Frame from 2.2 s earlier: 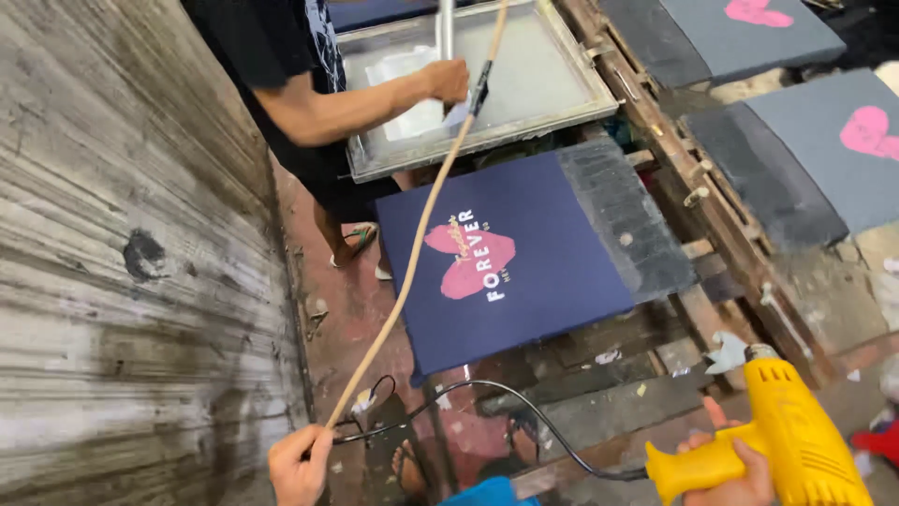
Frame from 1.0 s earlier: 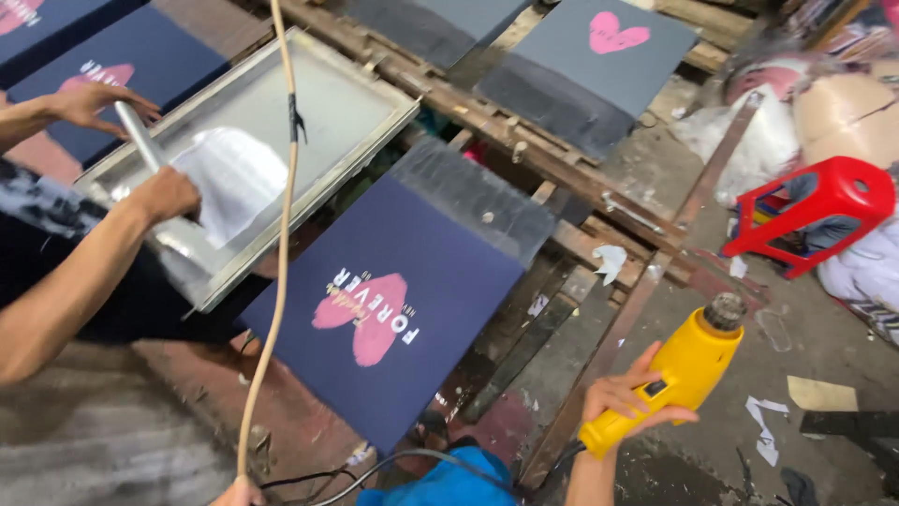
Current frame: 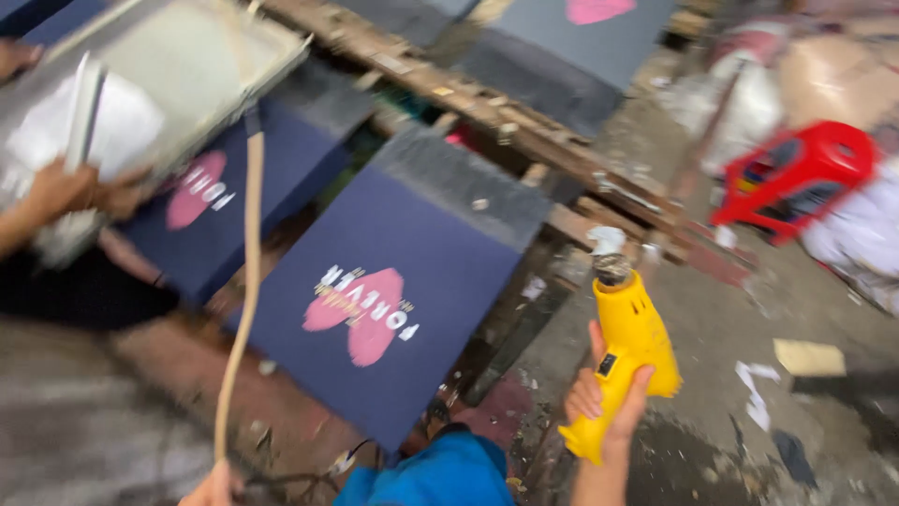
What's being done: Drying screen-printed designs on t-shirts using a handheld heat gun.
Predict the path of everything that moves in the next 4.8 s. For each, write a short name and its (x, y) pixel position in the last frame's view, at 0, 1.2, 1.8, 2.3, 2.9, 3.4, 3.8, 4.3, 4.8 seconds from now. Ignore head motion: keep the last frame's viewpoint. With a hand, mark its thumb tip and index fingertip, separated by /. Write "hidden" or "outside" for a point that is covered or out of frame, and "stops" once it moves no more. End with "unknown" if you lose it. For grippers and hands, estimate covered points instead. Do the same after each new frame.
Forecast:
yellow heat gun: (625, 351) (422, 344) (403, 335) (390, 341) (390, 326) (382, 338) (397, 341) (386, 341) (364, 314)
beige power cord: (253, 281) (216, 239) (219, 213) (233, 215) (228, 213) (237, 211) (238, 211) (229, 212) (212, 215)
left hand: (222, 464)/(244, 490) (141, 380)/(162, 404) (143, 345)/(158, 372) (157, 343)/(172, 369) (160, 346)/(173, 373) (170, 340)/(183, 367) (173, 334)/(185, 364) (162, 338)/(173, 366) (148, 343)/(162, 372)
right hand: (651, 372)/(594, 328) (407, 376)/(416, 360) (377, 365)/(404, 344) (369, 375)/(395, 345) (366, 360)/(395, 330) (362, 371)/(382, 342) (376, 375)/(400, 344) (365, 375)/(389, 344) (343, 348)/(366, 321)

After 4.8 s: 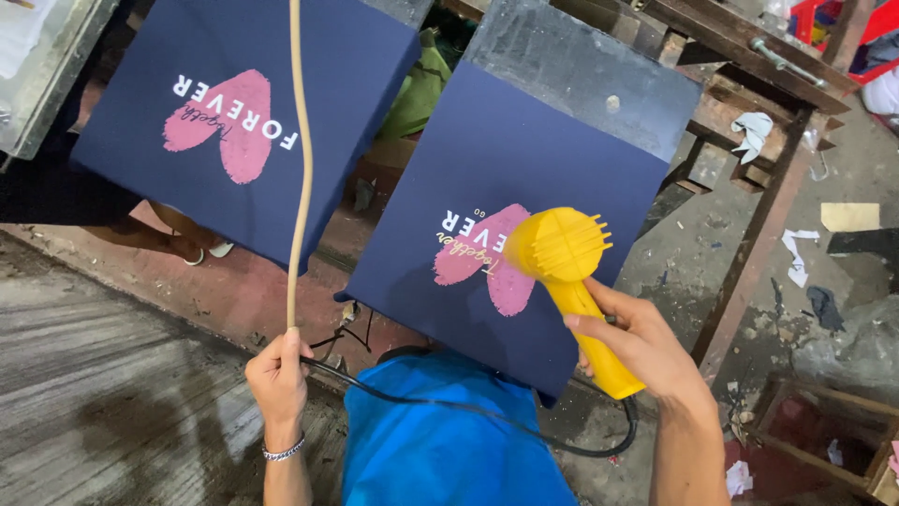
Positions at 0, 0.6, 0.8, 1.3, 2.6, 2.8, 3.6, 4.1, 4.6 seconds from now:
yellow heat gun: (569, 274) (555, 267) (567, 270) (545, 251) (472, 228) (506, 247) (500, 236) (524, 229) (557, 266)
beige power cord: (308, 163) (310, 169) (300, 173) (305, 174) (284, 183) (281, 183) (292, 179) (317, 172) (329, 163)
left hand: (291, 334)/(314, 359) (290, 338)/(313, 364) (284, 342)/(308, 365) (289, 342)/(310, 368) (271, 356)/(295, 382) (273, 355)/(297, 380) (284, 350)/(303, 377) (302, 339)/(318, 368) (310, 331)/(327, 361)
right hand: (569, 322)/(559, 278) (558, 316)/(542, 278) (572, 318)/(560, 275) (550, 300)/(538, 261) (479, 274)/(468, 244) (517, 291)/(505, 249) (507, 280)/(519, 234) (525, 275)/(539, 233) (566, 311)/(551, 266)

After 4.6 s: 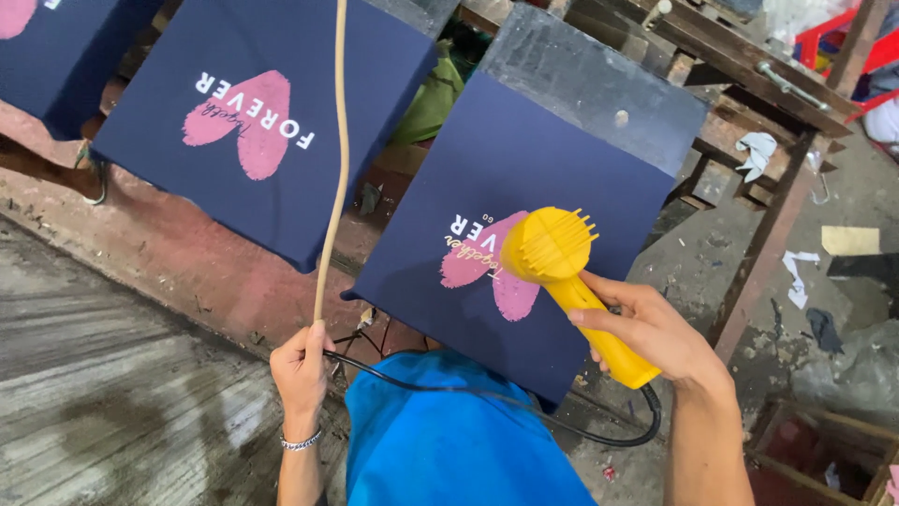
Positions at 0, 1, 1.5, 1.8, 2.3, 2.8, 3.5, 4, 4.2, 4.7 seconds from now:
yellow heat gun: (565, 270) (615, 296) (596, 300) (629, 304) (499, 237) (515, 234) (611, 302) (641, 317) (588, 332) (565, 316)
beige power cord: (344, 163) (364, 155) (351, 158) (364, 160) (328, 180) (310, 178) (386, 165) (383, 170) (371, 180) (342, 195)
left hand: (318, 327)/(333, 357) (333, 319)/(348, 349) (328, 325)/(344, 355) (335, 322)/(350, 353) (311, 351)/(332, 377) (305, 355)/(325, 381) (361, 329)/(377, 359) (360, 332)/(378, 363) (352, 341)/(370, 370) (336, 354)/(353, 383)
right hand: (573, 314)/(558, 271) (618, 341)/(607, 292) (601, 346)/(588, 297) (630, 351)/(624, 302) (505, 281)/(493, 248) (522, 278)/(515, 237) (623, 347)/(604, 294) (650, 363)/(637, 306) (605, 377)/(576, 329) (581, 361)/(576, 311)

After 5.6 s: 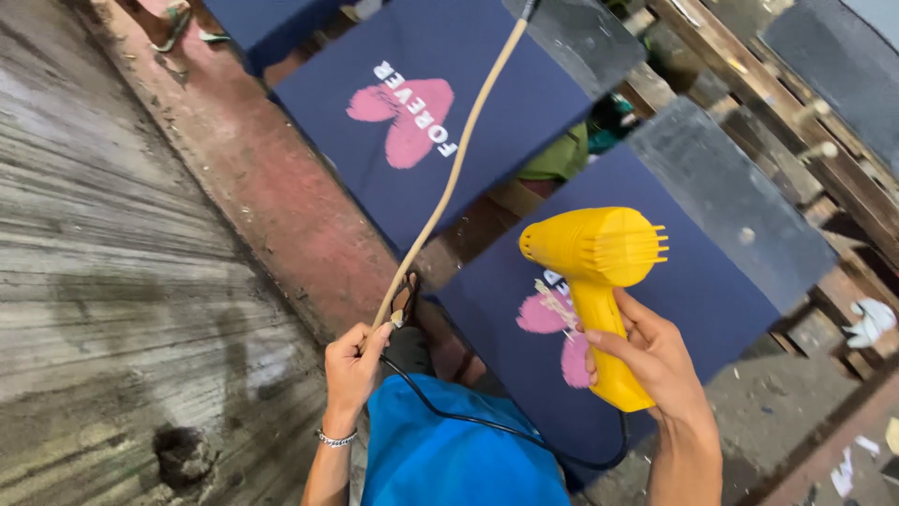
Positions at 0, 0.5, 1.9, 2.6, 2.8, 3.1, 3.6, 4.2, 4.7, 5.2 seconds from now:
yellow heat gun: (596, 274) (463, 129) (436, 90) (428, 89) (421, 69) (413, 71) (418, 78) (414, 51) (400, 52) (393, 27)
beige power cord: (452, 183) (329, 26) outside outside outside outside outside outside outside outside
left hand: (386, 328)/(383, 356) (259, 155)/(261, 182) (243, 81)/(236, 106) (238, 83)/(232, 106) (241, 85)/(236, 108) (238, 83)/(233, 105) (237, 84)/(231, 108) (234, 86)/(226, 110) (224, 84)/(220, 107) (222, 83)/(216, 106)
right hand: (588, 335)/(577, 297) (443, 165)/(481, 146) (400, 117)/(451, 109) (400, 115)/(444, 108) (385, 97)/(434, 91) (383, 98)/(430, 92) (392, 101)/(438, 94) (386, 78)/(431, 72) (378, 77)/(420, 71) (369, 56)/(412, 46)

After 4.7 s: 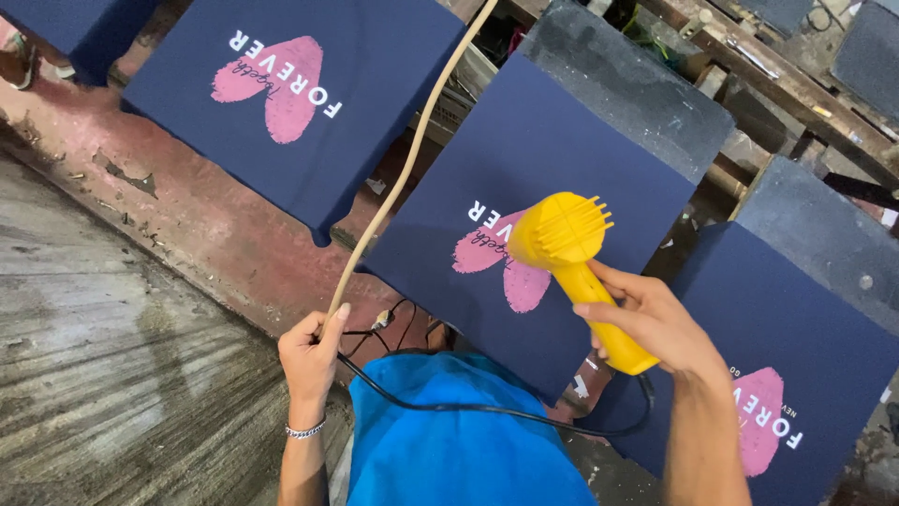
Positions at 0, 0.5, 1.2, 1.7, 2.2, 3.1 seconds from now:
yellow heat gun: (572, 259) (559, 235) (550, 230) (516, 226) (526, 209) (556, 245)
right hand: (580, 312)/(587, 263) (562, 290)/(572, 239) (558, 286)/(568, 232) (527, 276)/(537, 224) (529, 263)/(542, 208) (566, 298)/(570, 245)

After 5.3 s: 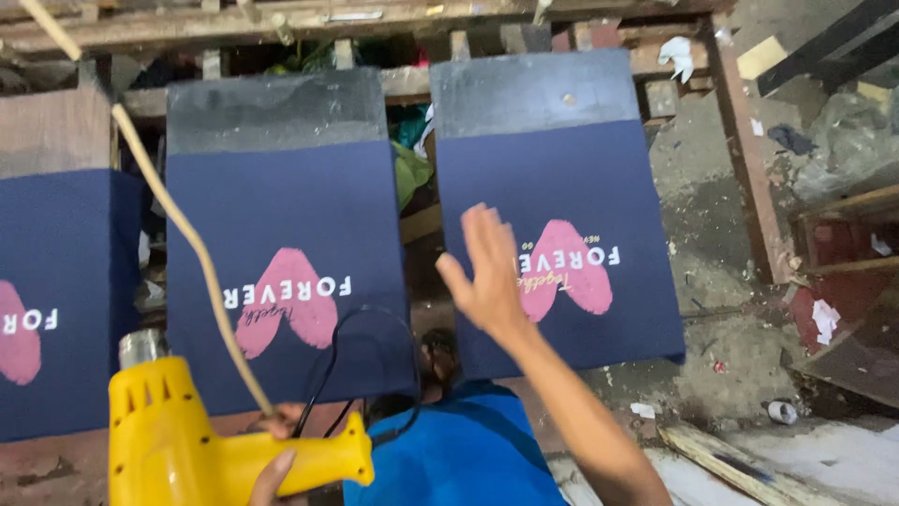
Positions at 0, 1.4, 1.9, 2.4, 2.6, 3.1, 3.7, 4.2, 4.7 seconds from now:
yellow heat gun: (190, 450) (243, 471) (127, 489) outside (148, 366) (143, 329) (139, 326) (169, 300) (206, 295)
beige power cord: (197, 246) (242, 240) (126, 257) outside outside (23, 318) (77, 305) (121, 294) (130, 288)
left hand: (292, 444)/(272, 428) (339, 471)/(331, 448) unknown
right hand: (441, 261)/(459, 218) (460, 265)/(470, 230) (153, 429)/(161, 403) outside/(33, 480) (39, 491)/(53, 457) (142, 383)/(164, 324) (133, 374)/(161, 318) (166, 356)/(199, 297) (202, 351)/(231, 292)

